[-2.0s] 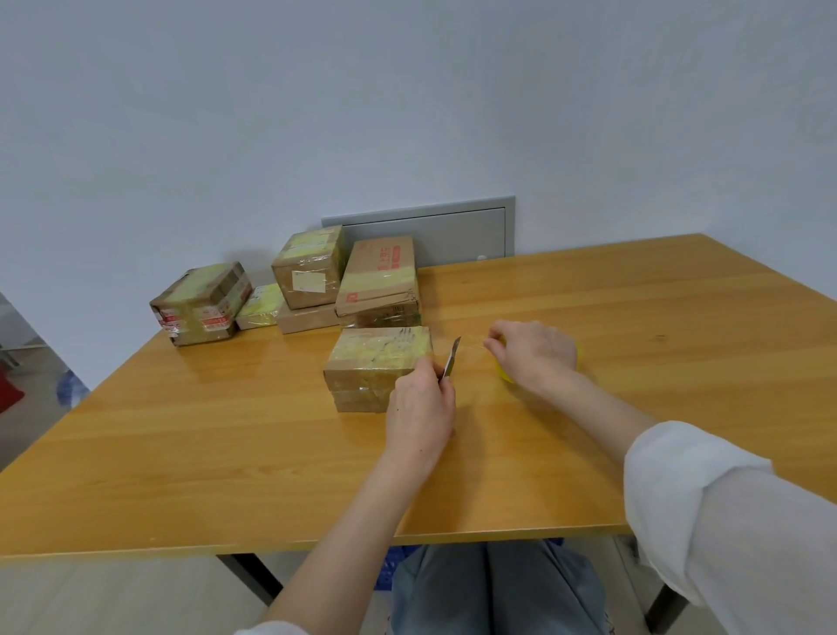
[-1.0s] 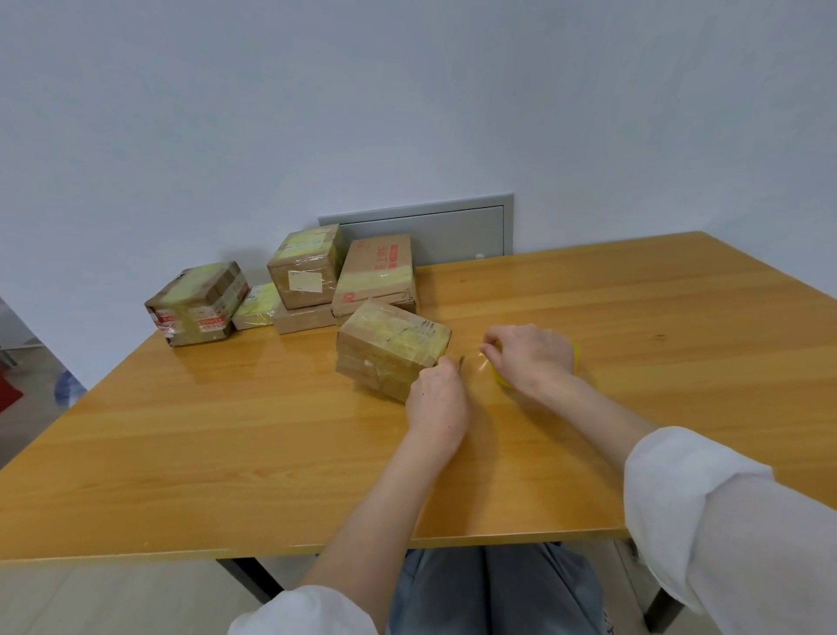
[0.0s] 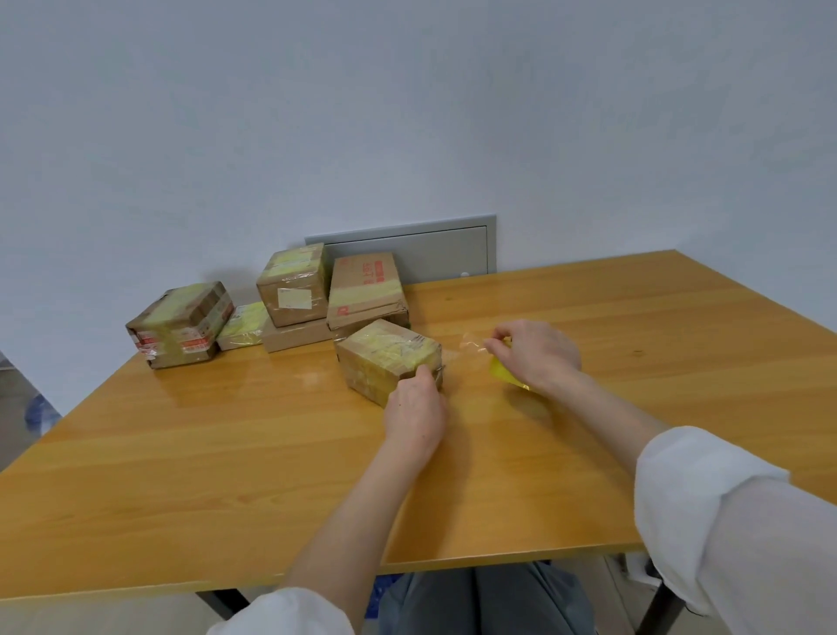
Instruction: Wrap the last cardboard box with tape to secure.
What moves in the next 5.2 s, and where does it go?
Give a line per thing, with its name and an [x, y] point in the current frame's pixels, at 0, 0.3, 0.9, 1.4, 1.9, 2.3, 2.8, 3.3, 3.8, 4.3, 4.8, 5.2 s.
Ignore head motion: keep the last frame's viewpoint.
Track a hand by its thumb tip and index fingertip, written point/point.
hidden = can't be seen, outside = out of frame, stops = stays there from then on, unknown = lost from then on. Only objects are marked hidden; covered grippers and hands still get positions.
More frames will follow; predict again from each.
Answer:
small taped cardboard box: [388, 360] [402, 358] [408, 353] [392, 358] [392, 358] [392, 358] [392, 358] [411, 369] [398, 365] [409, 367] [411, 357] [437, 270]
yellow tape roll: [526, 368] [534, 371] [530, 367] [530, 368] [518, 362] [512, 354] [549, 334] [604, 352] stops
slim metal utility knife: [451, 410] [452, 417] [475, 373] [471, 392] [482, 428] stops
left hand: [427, 388]/[428, 386] [443, 414]/[437, 418] [464, 384]/[463, 383] [454, 405]/[463, 391] [501, 315]/[486, 327] [496, 305]/[495, 311] [525, 308]/[530, 308] [392, 309]/[407, 299] [372, 336]/[363, 344] [373, 347]/[376, 344] [386, 338]/[386, 339] [378, 225]/[379, 219]
right hand: [488, 334]/[491, 342] [501, 328]/[500, 336] [495, 331]/[497, 339] [503, 323]/[506, 334] [505, 326]/[501, 331] [488, 336]/[501, 316] [522, 332]/[532, 292] [574, 354]/[557, 339] [408, 356]/[447, 326] [423, 347]/[437, 350] [422, 339]/[447, 331] [454, 263]/[467, 280]

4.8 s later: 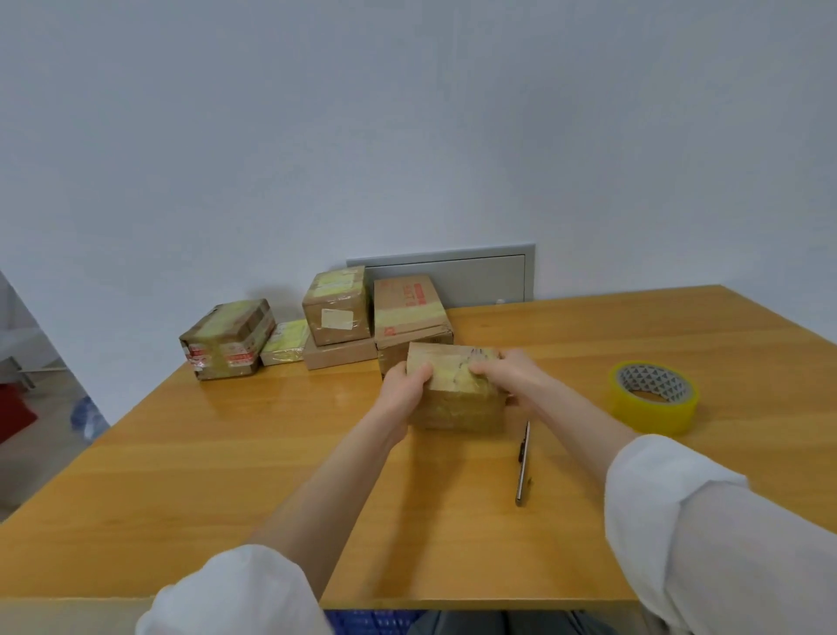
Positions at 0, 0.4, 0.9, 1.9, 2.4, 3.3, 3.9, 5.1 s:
small taped cardboard box: [454, 385] [483, 299] [474, 307] [464, 319] stops
yellow tape roll: [651, 398] [651, 398] [651, 398] [651, 398] [651, 398] [651, 398] [651, 398] [566, 333]
slim metal utility knife: [523, 462] [523, 462] [523, 462] [523, 462] [523, 462] [548, 372] [577, 386] [526, 361]
left hand: [430, 365]/[428, 364] [428, 254]/[427, 248] [435, 343]/[436, 312] [443, 312]/[442, 280] [474, 342]/[475, 314] [546, 361]/[559, 363] [578, 377]/[583, 379] [525, 345]/[519, 342]
right hand: [465, 367]/[488, 360] [500, 293]/[511, 310] [477, 305]/[494, 317] [459, 295]/[456, 283] [502, 375]/[533, 390] [554, 372]/[549, 395] [578, 390]/[559, 393] [537, 338]/[537, 320]

